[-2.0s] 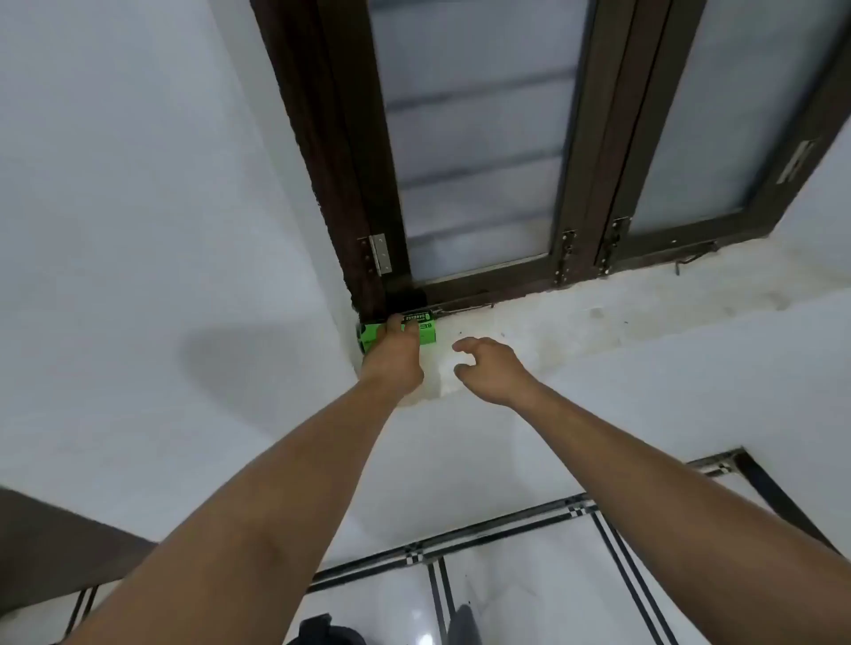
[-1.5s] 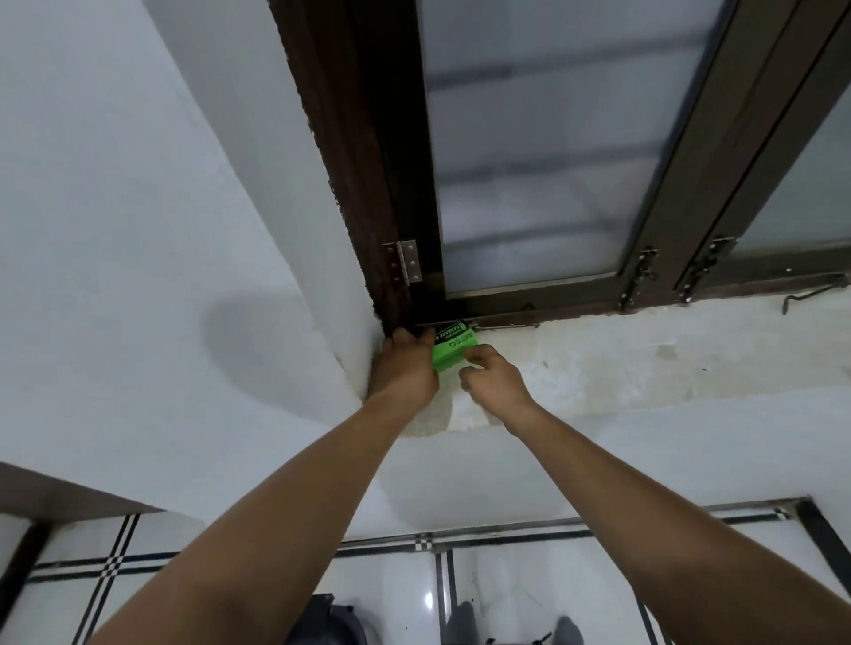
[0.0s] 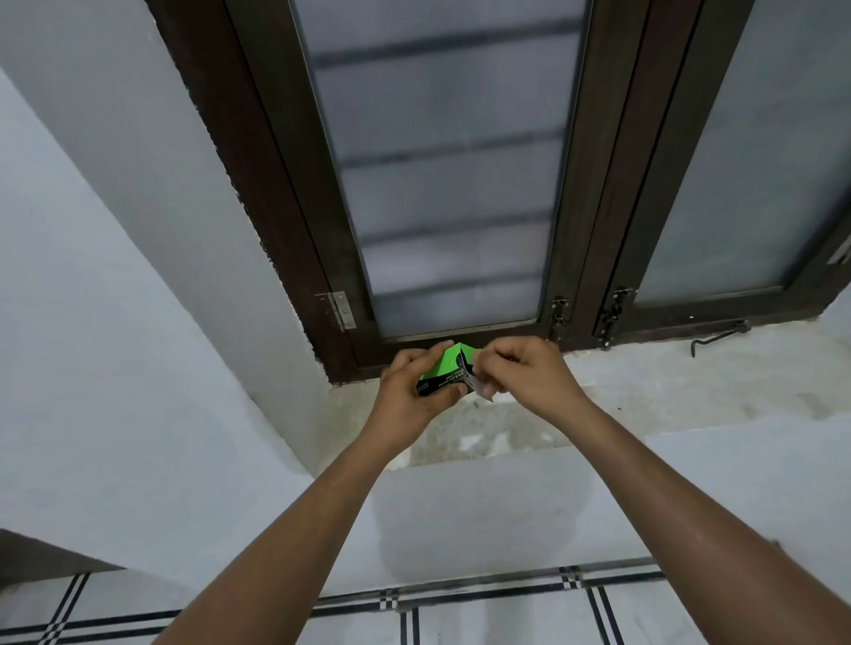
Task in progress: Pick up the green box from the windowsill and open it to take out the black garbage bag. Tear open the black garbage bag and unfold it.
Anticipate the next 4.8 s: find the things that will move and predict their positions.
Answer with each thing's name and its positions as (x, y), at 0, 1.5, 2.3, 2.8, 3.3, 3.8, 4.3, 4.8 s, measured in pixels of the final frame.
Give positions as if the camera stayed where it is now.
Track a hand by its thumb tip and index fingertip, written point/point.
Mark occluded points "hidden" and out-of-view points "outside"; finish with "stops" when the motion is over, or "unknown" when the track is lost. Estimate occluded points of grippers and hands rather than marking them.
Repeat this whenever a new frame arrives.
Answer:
green and black cardboard box: (448, 368) (448, 347) (390, 395) stops
roll of black garbage bags: hidden (510, 370) (457, 392) (441, 397) (439, 394) (453, 401) (451, 404) (443, 401)
black garbage bag: hidden hidden (490, 388) (505, 392) (499, 399) (499, 411) (508, 398) (503, 395)
left hand: (463, 386)/(452, 342) (451, 368)/(440, 321) (478, 376)/(481, 385) (465, 405)/(460, 389) (461, 394)/(460, 386) (466, 388)/(480, 382) (470, 388)/(473, 382) (466, 403)/(467, 383)
right hand: (480, 358)/(477, 379) (514, 369)/(508, 374) (500, 385)/(496, 386) (550, 378)/(534, 367) (507, 394)/(507, 395) (478, 375)/(502, 375) (522, 387)/(495, 376) (504, 384)/(502, 381)

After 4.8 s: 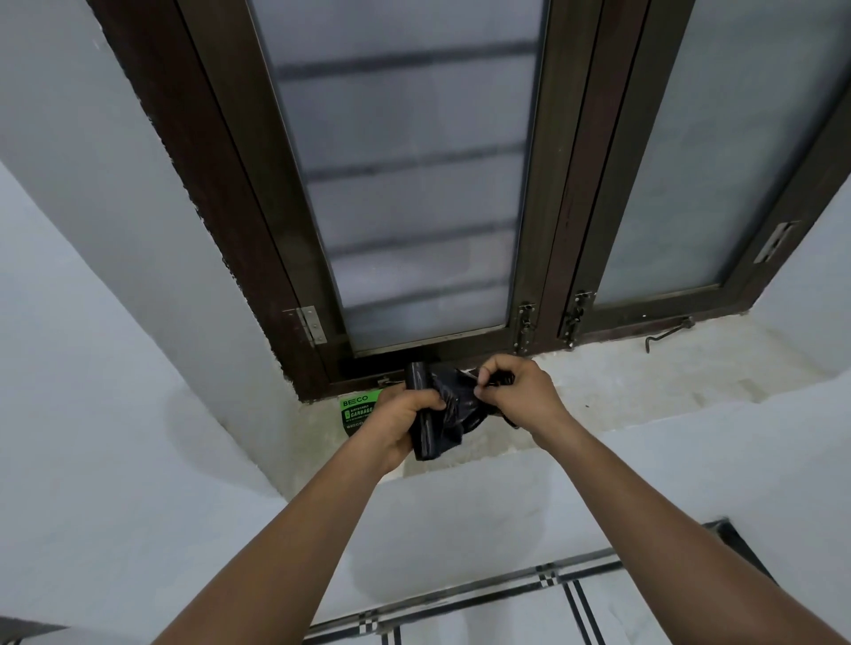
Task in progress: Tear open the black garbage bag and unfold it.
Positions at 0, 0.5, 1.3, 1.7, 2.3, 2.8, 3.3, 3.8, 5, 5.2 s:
black garbage bag: (481, 402) (480, 424) (480, 410) (482, 413) (488, 423) (493, 418) (501, 423) (511, 426) (533, 405) (529, 397)
left hand: (445, 412)/(444, 391) (456, 413)/(449, 395) (451, 400)/(447, 392) (449, 396)/(443, 390) (460, 399)/(447, 387) (465, 397)/(454, 385) (469, 392)/(465, 381) (478, 407)/(465, 390) (445, 391)/(432, 379) (451, 392)/(441, 382)
right hand: (481, 390)/(480, 388) (457, 393)/(473, 386) (467, 389)/(488, 386) (500, 397)/(467, 397) (464, 399)/(475, 389) (478, 390)/(482, 384) (475, 382)/(476, 390) (485, 409)/(490, 402) (545, 408)/(525, 391) (527, 396)/(519, 376)

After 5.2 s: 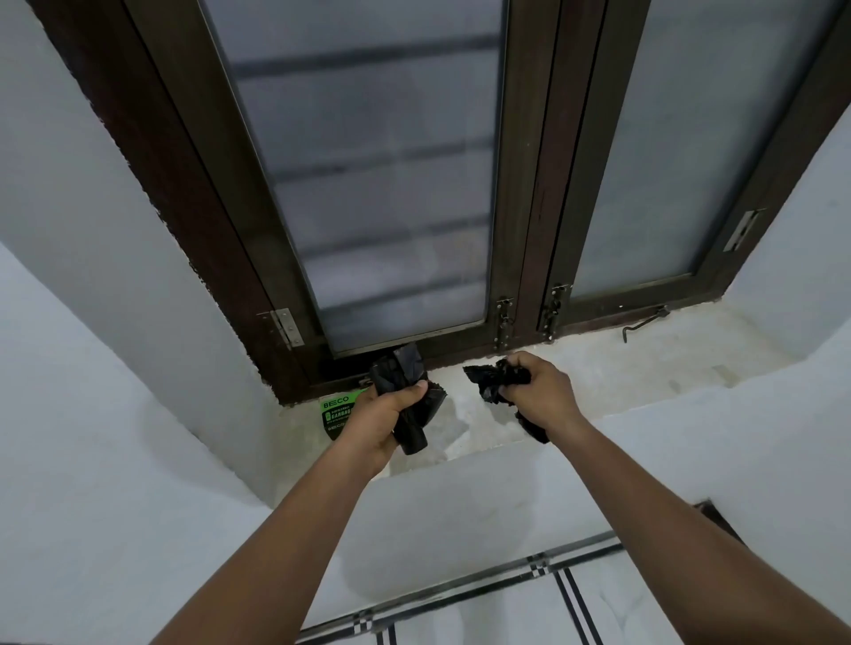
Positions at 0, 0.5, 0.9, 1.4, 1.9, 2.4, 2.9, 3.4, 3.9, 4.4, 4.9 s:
green and black cardboard box: (342, 412) (342, 412) (342, 412) (342, 412) (342, 412) (342, 412) (384, 402) (386, 391) (354, 402) (340, 415) (332, 425)
roll of black garbage bags: (402, 403) (409, 407) (425, 401) (437, 390) (434, 385) (418, 382) (433, 384) (429, 365) (400, 341) (377, 359) (354, 386)
black garbage bag: (505, 391) (522, 361) (419, 396) stops
left hand: (428, 389)/(419, 380) (430, 391)/(416, 388) (443, 387)/(425, 382) (423, 378)/(422, 367) (419, 399)/(403, 388) (397, 397)/(406, 366) (381, 408)/(388, 378) (389, 399)/(397, 373) (369, 400)/(371, 350) (355, 374)/(352, 364) (359, 414)/(347, 369)
right hand: (505, 390)/(496, 371) (514, 407)/(491, 373) (477, 395)/(474, 374) (461, 399)/(456, 387) (450, 394)/(473, 388) (418, 406)/(405, 382) (438, 392)/(433, 372) (441, 364)/(436, 348) (407, 339)/(401, 326) (393, 358)/(381, 347) (361, 375)/(345, 366)

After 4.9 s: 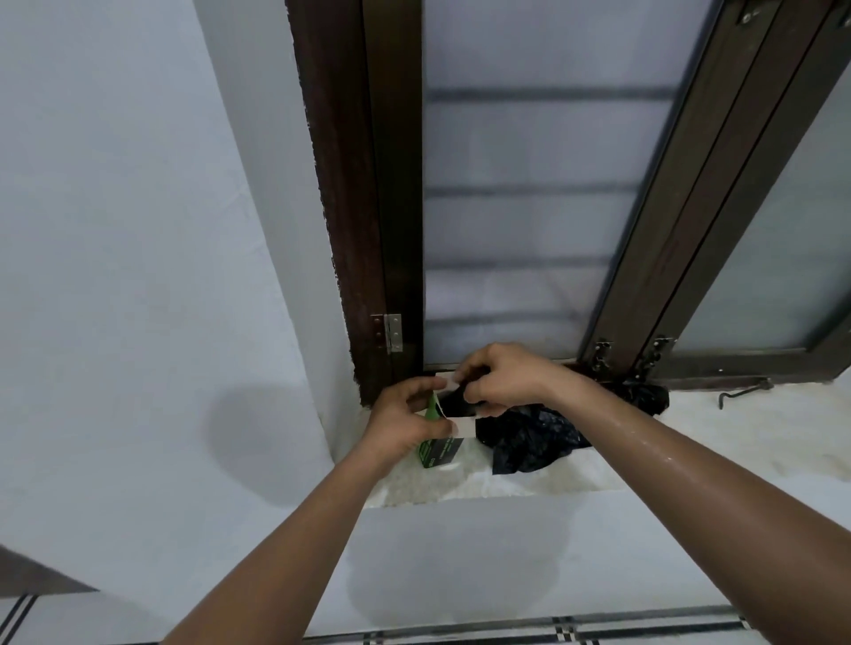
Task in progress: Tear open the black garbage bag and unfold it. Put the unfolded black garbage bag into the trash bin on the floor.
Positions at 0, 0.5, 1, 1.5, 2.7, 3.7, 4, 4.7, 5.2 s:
green and black cardboard box: (441, 436) (439, 430) (442, 432) (440, 434) (409, 425) (396, 436) stops
black garbage bag: (551, 431) (551, 431) (551, 431) (551, 431) (551, 431) (611, 424) (633, 443) outside outside
left hand: (457, 430)/(447, 383) (444, 424)/(438, 398) (432, 410)/(434, 398) (445, 430)/(421, 394) (371, 425)/(378, 420) (529, 417)/(516, 396) (559, 414)/(552, 419) (507, 594)/(512, 584) outside
right hand: (468, 392)/(452, 381) (472, 392)/(465, 380) (443, 391)/(440, 389) (440, 396)/(435, 394) (417, 423)/(433, 412) (563, 386)/(529, 408) (568, 415)/(545, 403) (521, 536)/(502, 533) outside

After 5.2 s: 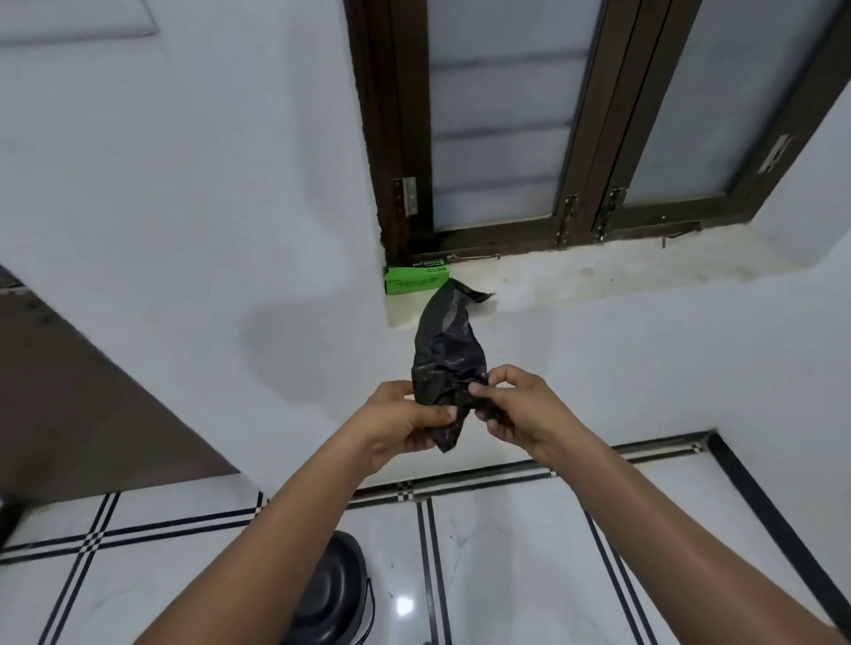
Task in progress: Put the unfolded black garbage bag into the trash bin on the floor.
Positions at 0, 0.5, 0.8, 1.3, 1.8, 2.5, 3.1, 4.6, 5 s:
black garbage bag: (448, 362) (404, 469) outside outside outside outside outside (256, 567) (280, 604)
left hand: (459, 414)/(446, 401) (384, 529)/(395, 546) outside outside outside outside outside (184, 560)/(177, 564) (201, 605)/(214, 600)
right hand: (472, 387)/(491, 385) (414, 516)/(415, 541) outside outside outside outside outside/(105, 609) (286, 563)/(271, 555) (312, 599)/(318, 580)

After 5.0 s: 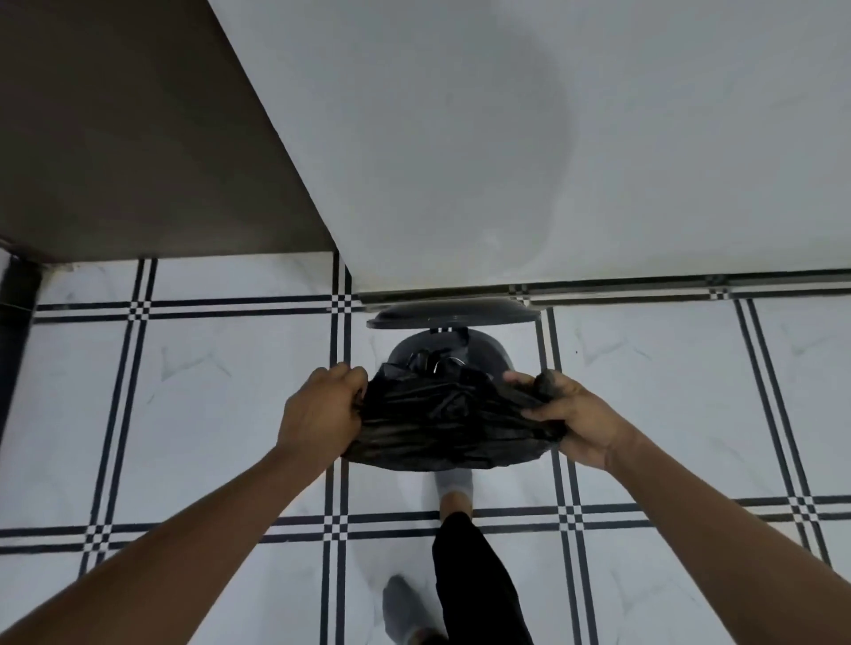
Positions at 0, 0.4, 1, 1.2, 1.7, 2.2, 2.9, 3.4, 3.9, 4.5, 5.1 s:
black garbage bag: (451, 418) (449, 411) (450, 401) (448, 387) (451, 399) (451, 378) (447, 372) (442, 387) (448, 401) stops
left hand: (336, 408)/(355, 404) (389, 384)/(390, 388) (413, 386)/(392, 381) (407, 394)/(408, 372) (399, 415)/(405, 378) (402, 391)/(397, 349) (379, 379)/(391, 361) (381, 422)/(381, 392) (428, 466)/(391, 414) (384, 418)/(384, 415) (398, 350)/(403, 345)
right hand: (522, 422)/(547, 402) (496, 411)/(506, 385) (512, 410)/(507, 403) (487, 387)/(483, 360) (487, 434)/(483, 432) (506, 365)/(494, 336) (522, 380)/(513, 367) (522, 400)/(519, 392) (521, 441)/(520, 419) (531, 417)/(526, 412) (506, 345)/(497, 342)

